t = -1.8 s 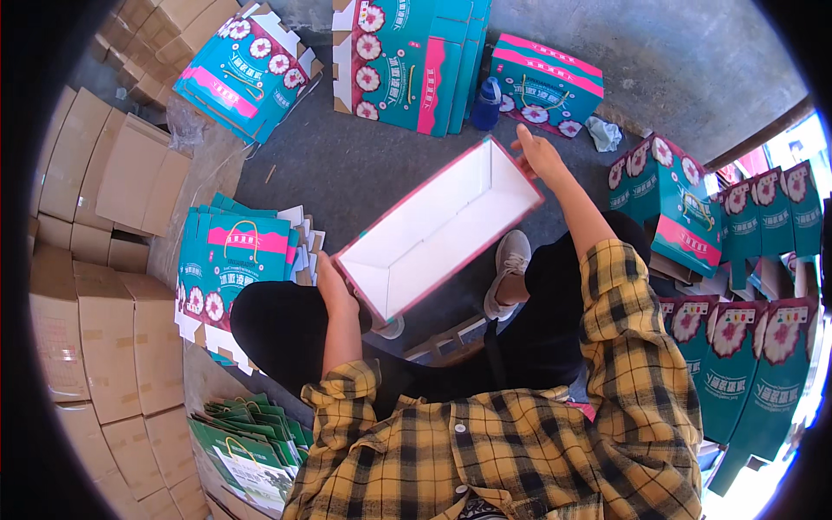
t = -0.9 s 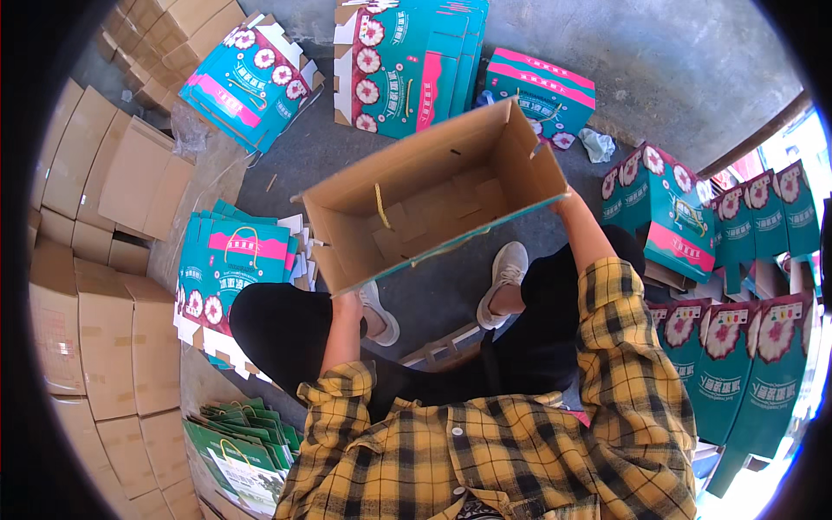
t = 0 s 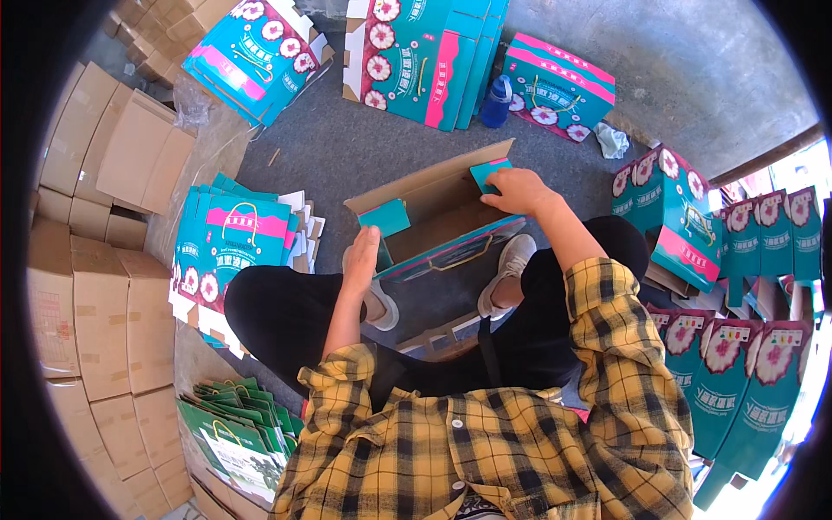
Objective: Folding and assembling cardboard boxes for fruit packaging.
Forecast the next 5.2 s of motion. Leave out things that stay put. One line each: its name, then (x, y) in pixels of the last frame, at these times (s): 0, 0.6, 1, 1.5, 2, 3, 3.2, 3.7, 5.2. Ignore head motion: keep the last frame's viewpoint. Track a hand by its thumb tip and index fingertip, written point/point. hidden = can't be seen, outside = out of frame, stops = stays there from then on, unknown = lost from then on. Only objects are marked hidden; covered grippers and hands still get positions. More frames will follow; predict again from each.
teal and pink fruit box: (435, 224) (445, 220) (443, 216) (448, 216) (450, 218) (463, 205) (519, 153) (678, 175) (710, 212)
left hand: (372, 227)/(373, 224) (380, 224)/(373, 226) (376, 227)/(374, 229) (364, 229)/(369, 227) (394, 250)/(357, 219) (398, 239)/(386, 225) (425, 187)/(407, 162) (651, 161)/(648, 115) (302, 236)/(293, 206)
right hand: (492, 190)/(496, 184) (498, 169)/(509, 170) (495, 144)/(514, 156) (503, 202)/(489, 157) (500, 203)/(490, 161) (516, 194)/(536, 174) (580, 137)/(606, 125) (709, 234)/(720, 233) (697, 214)/(712, 193)

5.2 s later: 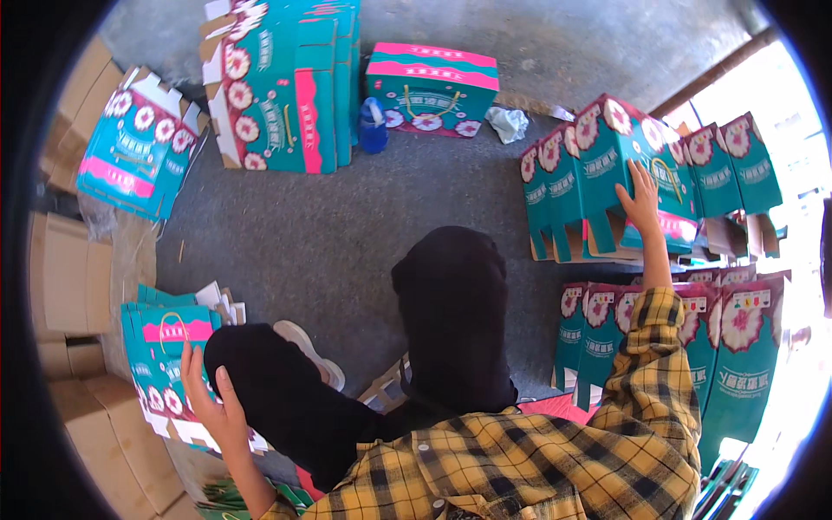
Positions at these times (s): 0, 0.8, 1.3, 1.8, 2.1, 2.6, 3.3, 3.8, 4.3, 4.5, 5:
teal and pink fruit box: (175, 364) (175, 364) (190, 379) (179, 381) (145, 382) (193, 240) (353, 268) (386, 272) (258, 227) (317, 286) (334, 336)
left hand: (218, 369)/(198, 344) (261, 400)/(259, 390) (240, 406)/(249, 401) (208, 417)/(214, 409) (159, 401)/(163, 393) (204, 334)/(211, 326) (382, 372)/(358, 335) (361, 362)/(331, 318) (163, 359)/(161, 332) (202, 349)/(193, 319) (320, 331)/(304, 290)
right hand: (618, 181)/(630, 154) (568, 197)/(573, 180) (523, 208)/(511, 193) (449, 199)/(433, 174) (371, 228)/(353, 207) (381, 219)/(372, 200) (358, 201)/(363, 196) (375, 208)/(369, 210) (294, 201)/(296, 185) (327, 230)/(308, 231) (329, 279)/(298, 267)

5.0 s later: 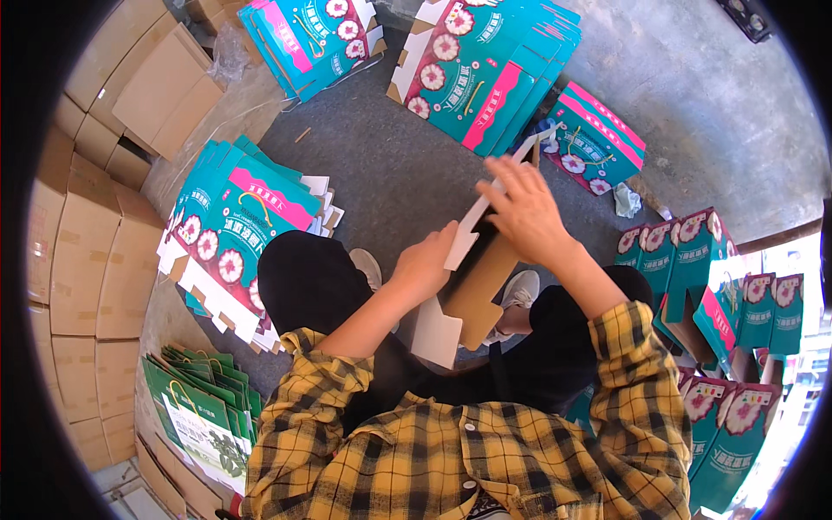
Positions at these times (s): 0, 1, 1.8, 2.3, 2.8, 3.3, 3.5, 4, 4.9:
teal and pink fruit box: (471, 266) (513, 204) (516, 195) (510, 195) (516, 192) (516, 195) (507, 200) (512, 202) (493, 201)
left hand: (445, 260)/(453, 221) (454, 246)/(463, 212) (449, 246)/(467, 210) (439, 237)/(461, 207) (457, 228)/(457, 193) (466, 245)/(470, 197) (466, 257)/(468, 205) (465, 253)/(457, 234) (483, 274)/(490, 247)
right hand: (498, 220)/(487, 194) (559, 154)/(555, 135) (551, 109)/(558, 112) (523, 154)/(528, 169) (487, 267)/(482, 252) (476, 267)/(458, 268) (512, 181)/(514, 184) (567, 127)/(565, 125) (540, 168)/(547, 153)

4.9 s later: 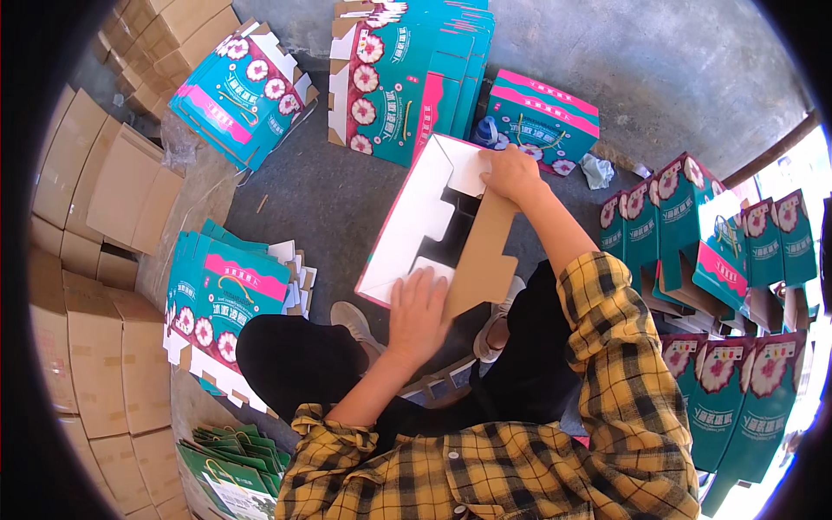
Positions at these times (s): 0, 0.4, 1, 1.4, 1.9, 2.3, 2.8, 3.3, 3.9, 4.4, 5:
teal and pink fruit box: (442, 227) (425, 222) (408, 218) (408, 221) (425, 249) (407, 224) (414, 222) (429, 246) (435, 246) (434, 252) (437, 257)
left hand: (448, 306)/(447, 278) (401, 282)/(392, 261) (401, 270)/(386, 242) (399, 268)/(378, 239) (314, 263)/(341, 264) (292, 260)/(317, 245) (319, 255)/(341, 248) (360, 253)/(344, 254) (340, 251)/(338, 247) (401, 278)/(375, 269) (354, 284)/(352, 277)
right hand: (487, 176)/(491, 156) (505, 177)/(510, 191) (459, 220)/(438, 193) (456, 220)/(446, 190) (494, 155)/(490, 182) (521, 135)/(494, 154) (505, 181)/(493, 183) (506, 169)/(497, 186) (480, 178)/(502, 170) (484, 226)/(494, 216) (482, 200)/(492, 183)

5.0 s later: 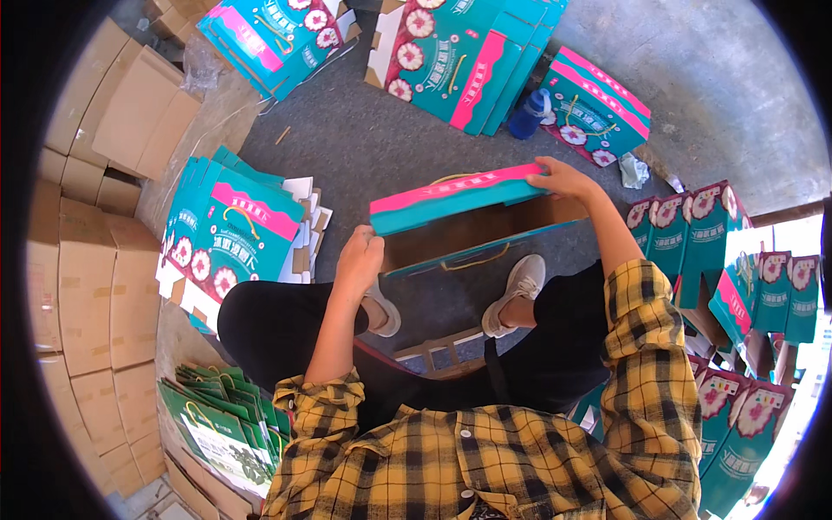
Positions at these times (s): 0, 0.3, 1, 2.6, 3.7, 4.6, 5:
teal and pink fruit box: (471, 221) (461, 221) (463, 224) (461, 218) (733, 244) (760, 267) (750, 252)
left hand: (378, 235)/(374, 227) (386, 233)/(377, 222) (409, 239)/(366, 201) (388, 219)/(381, 227) (704, 219)/(694, 178) (677, 246)/(704, 211) (388, 256)/(375, 202)
right hand: (528, 172)/(536, 156) (518, 198)/(508, 157) (511, 202)/(503, 165) (522, 212)/(526, 208) (723, 316)/(738, 317) (752, 249)/(769, 233) (748, 234)/(764, 217)

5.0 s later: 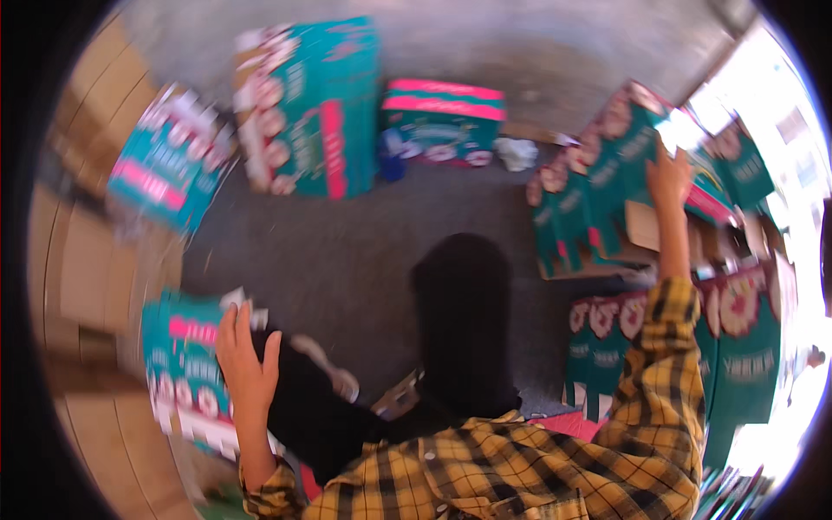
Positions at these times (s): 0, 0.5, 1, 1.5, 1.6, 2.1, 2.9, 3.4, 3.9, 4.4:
teal and pink fruit box: (191, 374) (191, 374) (213, 368) (195, 358) (180, 363) (165, 235) (339, 255) (352, 279) (344, 237) (325, 241)
left hand: (286, 334)/(258, 298) (261, 376)/(264, 366) (242, 399)/(258, 395) (196, 395)/(205, 389) (180, 380)/(184, 374) (182, 311)/(181, 304) (340, 344)/(337, 325) (337, 394)/(334, 360) (259, 311)/(256, 299) (343, 282)/(323, 259)
right hand: (649, 154)/(658, 126) (407, 281)/(399, 264) (420, 278)/(407, 257) (422, 279)/(408, 255) (423, 277)/(409, 254) (345, 221)/(339, 197) (401, 132)/(394, 146) (378, 162)/(375, 196) (395, 135)/(388, 168) (383, 160)/(378, 173)

